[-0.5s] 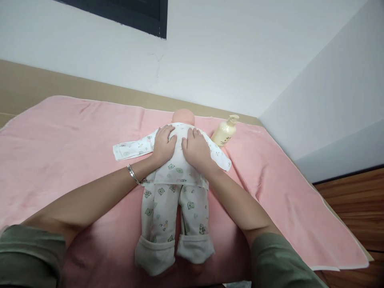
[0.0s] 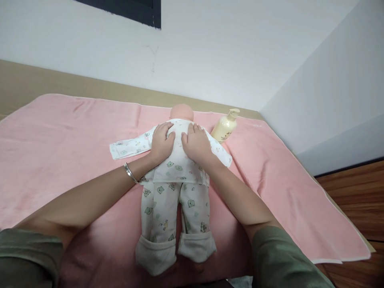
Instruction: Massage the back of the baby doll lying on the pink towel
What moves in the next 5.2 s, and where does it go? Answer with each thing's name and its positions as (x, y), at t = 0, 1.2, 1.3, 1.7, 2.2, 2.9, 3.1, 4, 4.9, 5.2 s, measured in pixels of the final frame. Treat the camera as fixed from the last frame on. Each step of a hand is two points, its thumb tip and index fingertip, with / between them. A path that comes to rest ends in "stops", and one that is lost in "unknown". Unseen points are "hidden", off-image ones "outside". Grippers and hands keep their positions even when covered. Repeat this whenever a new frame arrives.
left hand: (173, 133)/(174, 125) (174, 129)/(175, 121) (171, 127)/(173, 122) (177, 133)/(178, 126) (179, 133)/(180, 136) (175, 127)/(177, 124) (177, 132)/(179, 129) (175, 127)/(176, 131) (181, 138)/(179, 137) (175, 128)/(175, 131)
right hand: (183, 133)/(189, 124) (179, 135)/(182, 127) (177, 136)/(179, 128) (182, 133)/(186, 128) (184, 129)/(188, 126) (180, 132)/(182, 121) (182, 131)/(185, 120) (178, 139)/(178, 128) (185, 129)/(187, 122) (181, 138)/(185, 128)

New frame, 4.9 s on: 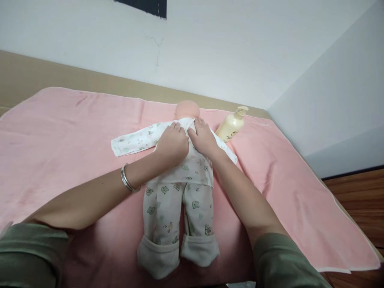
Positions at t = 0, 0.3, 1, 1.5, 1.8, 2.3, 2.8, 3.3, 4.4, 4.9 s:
left hand: (185, 136)/(183, 134) (179, 125)/(179, 128) (180, 125)/(180, 131) (181, 125)/(181, 127) (180, 126)/(180, 125) (180, 127)/(178, 122) stops
right hand: (189, 127)/(192, 119) (185, 136)/(189, 126) (184, 134)/(187, 124) (185, 129)/(188, 120) stops

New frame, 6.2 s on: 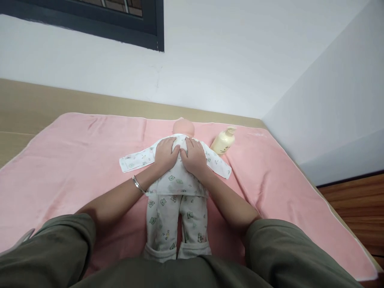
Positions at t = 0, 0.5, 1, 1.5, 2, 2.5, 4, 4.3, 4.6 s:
right hand: (182, 147)/(184, 137) (183, 145)/(187, 136) (183, 153)/(180, 147) (183, 155)/(179, 144) (181, 153)/(182, 141) (183, 151)/(184, 142) (185, 146)/(182, 136) (183, 146)/(180, 134) (187, 143)/(181, 132)

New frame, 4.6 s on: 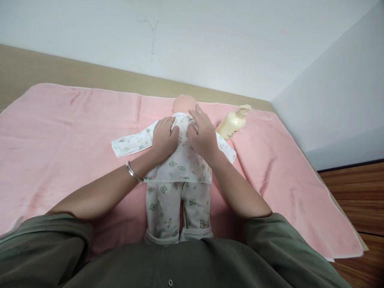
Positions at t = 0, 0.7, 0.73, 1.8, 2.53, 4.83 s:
left hand: (175, 126)/(179, 123) (174, 125)/(178, 123) (172, 124)/(175, 121) (232, 81)/(246, 95) (202, 90)/(214, 105) unknown
right hand: (191, 125)/(184, 111) (187, 130)/(179, 119) (193, 127)/(184, 115) (239, 100)/(227, 105) (242, 107)/(233, 103) (130, 199)/(110, 150)

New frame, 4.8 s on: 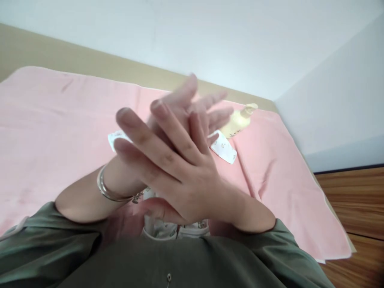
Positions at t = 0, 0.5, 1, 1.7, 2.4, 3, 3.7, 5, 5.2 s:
baby doll in white patterned pajamas: (177, 228) (177, 228) (177, 228) (178, 171) stops
right hand: (126, 205)/(104, 148) (151, 174)/(163, 95) (190, 136)/(186, 71) (180, 126)/(171, 114) (178, 142)/(173, 126) (177, 138)/(173, 123) (188, 123)/(184, 111) (191, 121)/(193, 113) (182, 135)/(183, 118)

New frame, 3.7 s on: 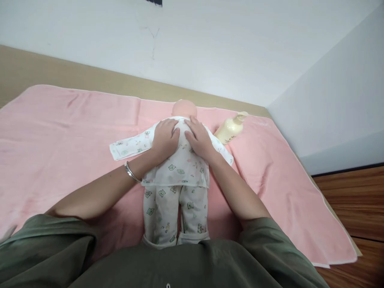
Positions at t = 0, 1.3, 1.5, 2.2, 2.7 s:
left hand: (177, 128)/(180, 123) (181, 140)/(184, 128) (176, 129)/(179, 128) (176, 130)/(178, 125) (175, 127)/(177, 124)
right hand: (185, 131)/(181, 120) (188, 129)/(190, 121) (180, 143)/(181, 127) (183, 140)/(185, 125) (186, 127)/(188, 119)

